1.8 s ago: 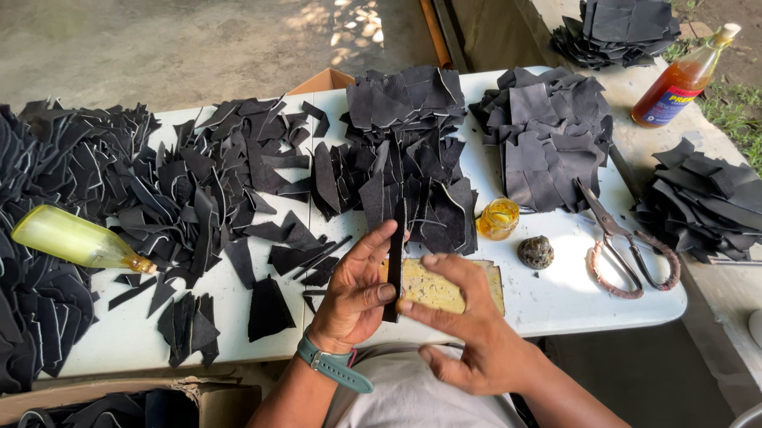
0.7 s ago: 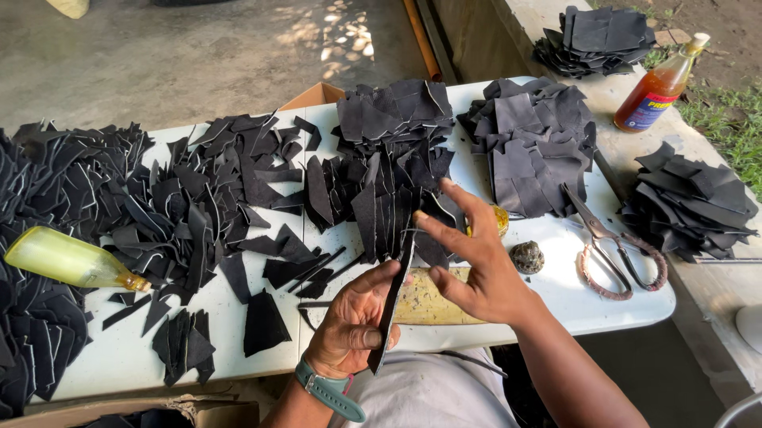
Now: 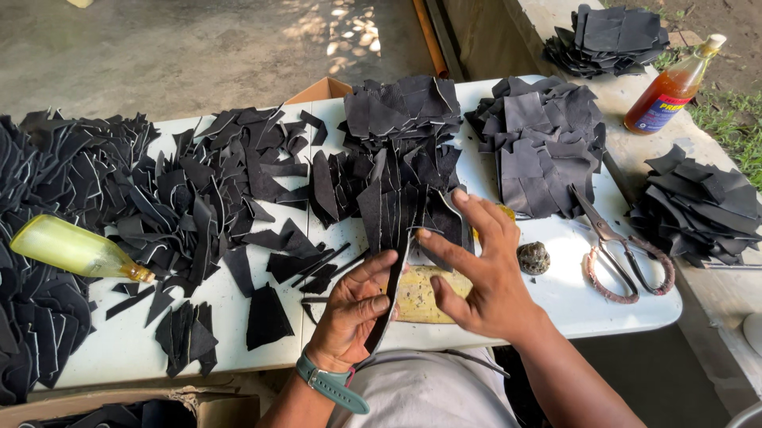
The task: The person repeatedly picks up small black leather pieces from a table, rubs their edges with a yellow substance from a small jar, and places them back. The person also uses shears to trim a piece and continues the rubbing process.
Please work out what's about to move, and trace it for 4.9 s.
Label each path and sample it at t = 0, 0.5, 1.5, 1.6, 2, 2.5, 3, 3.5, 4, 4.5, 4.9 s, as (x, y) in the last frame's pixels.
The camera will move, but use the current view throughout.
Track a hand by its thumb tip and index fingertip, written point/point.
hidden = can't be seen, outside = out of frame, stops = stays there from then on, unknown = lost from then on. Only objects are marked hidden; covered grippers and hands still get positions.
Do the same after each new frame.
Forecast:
long black leather strip: (387, 297) (389, 282) (388, 275) (381, 271) (377, 263) (386, 269) (327, 239) (369, 215) stops
bunch of thin black leather trimmings: (318, 275) (318, 275) (318, 275) (318, 275) (318, 275) (318, 275) (318, 275) (318, 275) (318, 275) (305, 277) (306, 301)
left hand: (386, 302)/(395, 255) (384, 301)/(392, 242) (391, 295)/(387, 238) (383, 294)/(379, 236) (385, 283)/(374, 229) (386, 286)/(384, 240) (324, 240)/(322, 233) (328, 216)/(337, 204) (309, 299)/(321, 298) (295, 273)/(308, 261) (299, 281)/(298, 271)
right hand: (435, 278)/(425, 236) (423, 315)/(404, 272) (423, 307)/(402, 271) (429, 310)/(400, 289) (428, 351)/(403, 336) (414, 311)/(427, 256) (490, 292)/(525, 241) (483, 293)/(501, 246) (422, 301)/(425, 247) (348, 273)/(311, 216) (354, 266)/(312, 216)

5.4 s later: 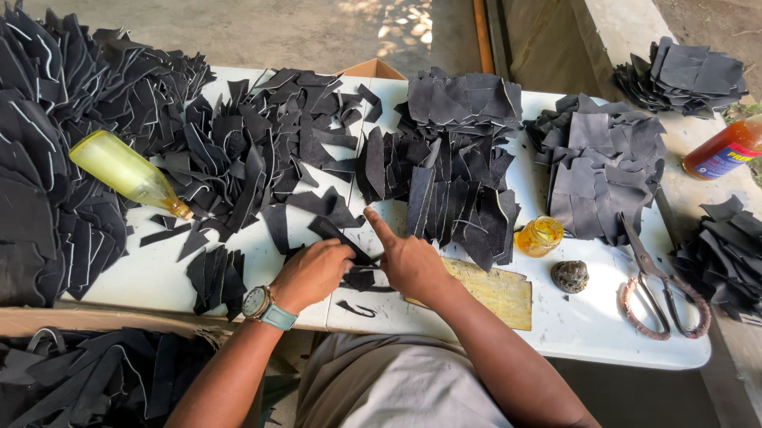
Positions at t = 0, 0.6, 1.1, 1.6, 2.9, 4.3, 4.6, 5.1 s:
tapered black leather piece: hidden (343, 243) (343, 243) (343, 243) (428, 241) (462, 265) (463, 253) (464, 246)
bunch of thin black leather trimmings: (360, 278) (379, 278) (429, 309) (486, 345) hidden hidden hidden hidden
left hand: (347, 262)/(349, 259) (365, 282)/(362, 279) (375, 300)/(383, 298) (453, 341)/(469, 342) (419, 243)/(425, 225) (449, 270)/(461, 234) (448, 269)/(458, 233) (452, 274)/(458, 219)
right hand: (388, 262)/(374, 204) (401, 285)/(376, 221) (482, 298)/(459, 235) (469, 287)/(456, 232) (569, 271)/(569, 243) (496, 314)/(488, 274) (490, 329)/(486, 280) (481, 336)/(469, 308)

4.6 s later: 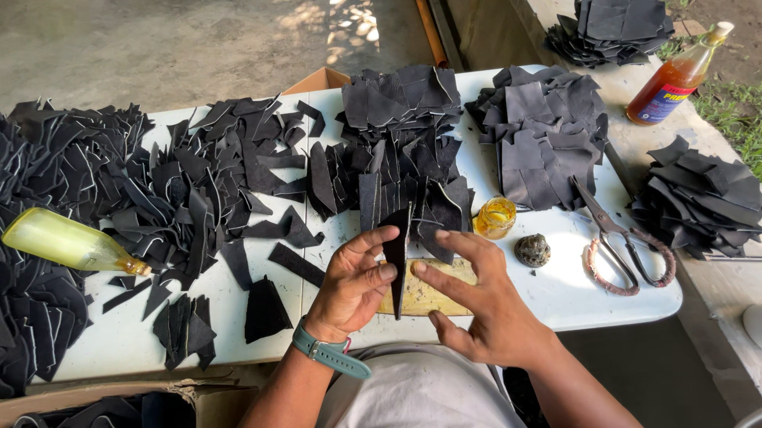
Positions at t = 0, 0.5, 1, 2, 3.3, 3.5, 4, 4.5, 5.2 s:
tapered black leather piece: (396, 253) (392, 247) (386, 258) (385, 261) (311, 180) stops
rectangular black leather strip: (296, 264) (296, 264) (296, 264) (296, 264) (296, 264) (296, 264) (289, 252) (354, 259) (361, 257)
left hand: (391, 271)/(395, 233) (389, 277)/(391, 219) (383, 276)/(384, 237) (382, 276)/(383, 238) (303, 245)/(323, 232) (289, 281)/(300, 272) (335, 262)/(326, 264) (372, 264)/(366, 226) (384, 263)/(383, 234)
right hand: (437, 323)/(417, 277) (429, 331)/(405, 308) (434, 305)/(429, 245) (421, 303)/(394, 272) (469, 283)/(471, 244) (490, 265)/(493, 235) (502, 238)/(501, 217) (497, 244)/(486, 220) (519, 260)/(512, 222)

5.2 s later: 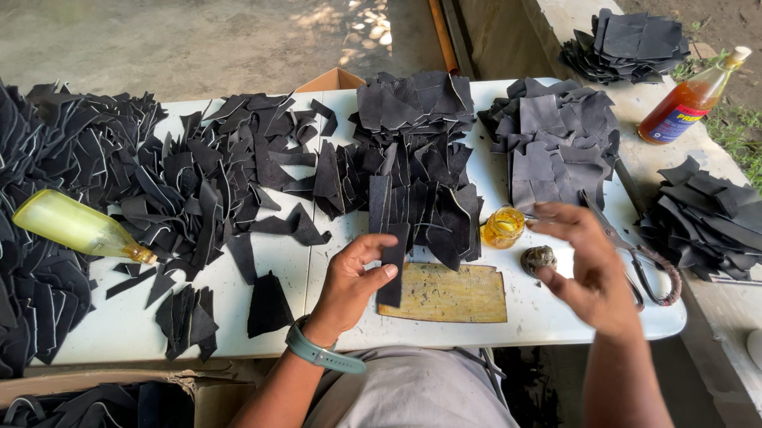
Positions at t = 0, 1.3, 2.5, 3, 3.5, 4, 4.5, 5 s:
rectangular black leather strip: (393, 265) (413, 296) (418, 265) (421, 265) (413, 262) (410, 293) (352, 252) (383, 203)
left hand: (396, 268)/(396, 239) (405, 276)/(413, 242) (405, 300)/(414, 242) (406, 305)/(413, 243) (401, 300)/(409, 243) (401, 311)/(413, 250) (352, 264)/(346, 239) (367, 214)/(372, 211)
right hand: (536, 274)/(530, 235) (445, 328)/(430, 285) (434, 352)/(416, 315) (444, 358)/(430, 323) (441, 371)/(424, 340) (438, 313)/(428, 270) (501, 272)/(506, 228) (503, 288)/(508, 245)

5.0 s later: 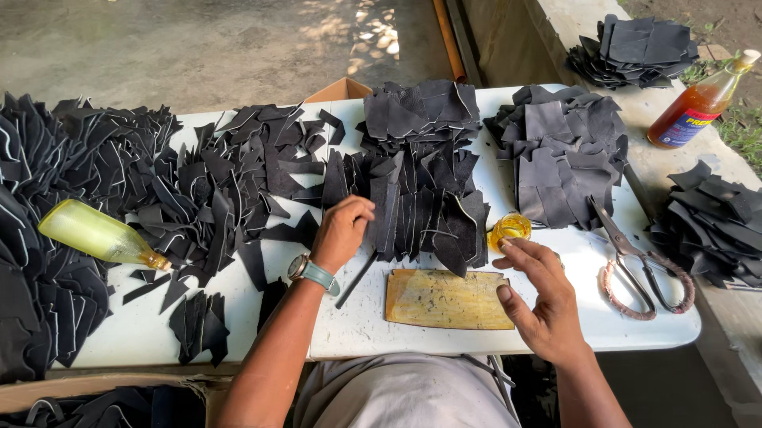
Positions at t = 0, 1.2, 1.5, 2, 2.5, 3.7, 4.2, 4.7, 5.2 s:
angular black leather piece: (287, 232) (287, 232) (287, 232) (278, 230) (282, 227) (328, 248) (385, 259) (458, 275) (419, 275)
left hand: (365, 217)/(370, 215) (342, 257)/(358, 250) (317, 249)/(315, 253) (311, 252)/(317, 251) (316, 257)/(325, 254) (322, 262)/(336, 248) (374, 273)/(362, 268) (433, 255)/(417, 261) (426, 258)/(422, 237)
right hand: (498, 287)/(501, 245) (590, 269)/(605, 233) (528, 264)/(528, 227) (503, 260)/(496, 237) (504, 247)/(509, 212) (487, 300)/(492, 246) (488, 321)/(467, 256) (475, 333)/(527, 273) (441, 290)/(482, 216)

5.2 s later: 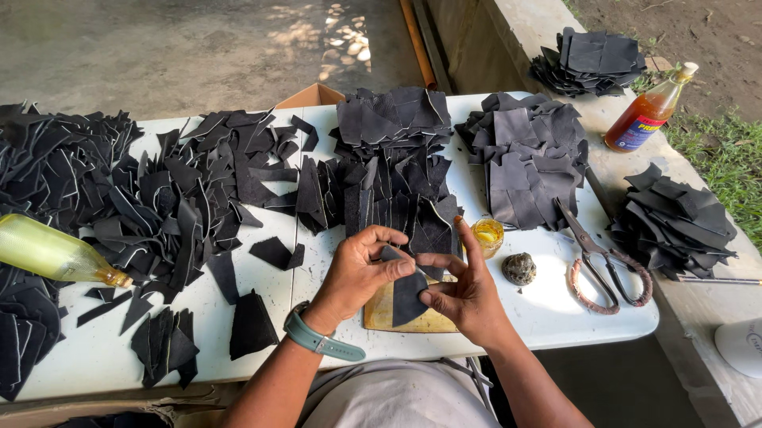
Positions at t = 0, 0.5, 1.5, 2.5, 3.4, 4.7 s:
angular black leather piece: (407, 289) (413, 287) (388, 299) (370, 328) (381, 318) (384, 303)
left hand: (410, 265)/(405, 245) (385, 280)/(391, 277) (388, 268)/(389, 243) (397, 272)/(401, 268) (385, 264)/(381, 258) (387, 285)/(392, 248)
right hand: (425, 296)/(463, 221) (441, 292)/(474, 217) (451, 297)/(445, 247) (450, 302)/(428, 272) (427, 321)/(412, 285) (439, 313)/(424, 267)

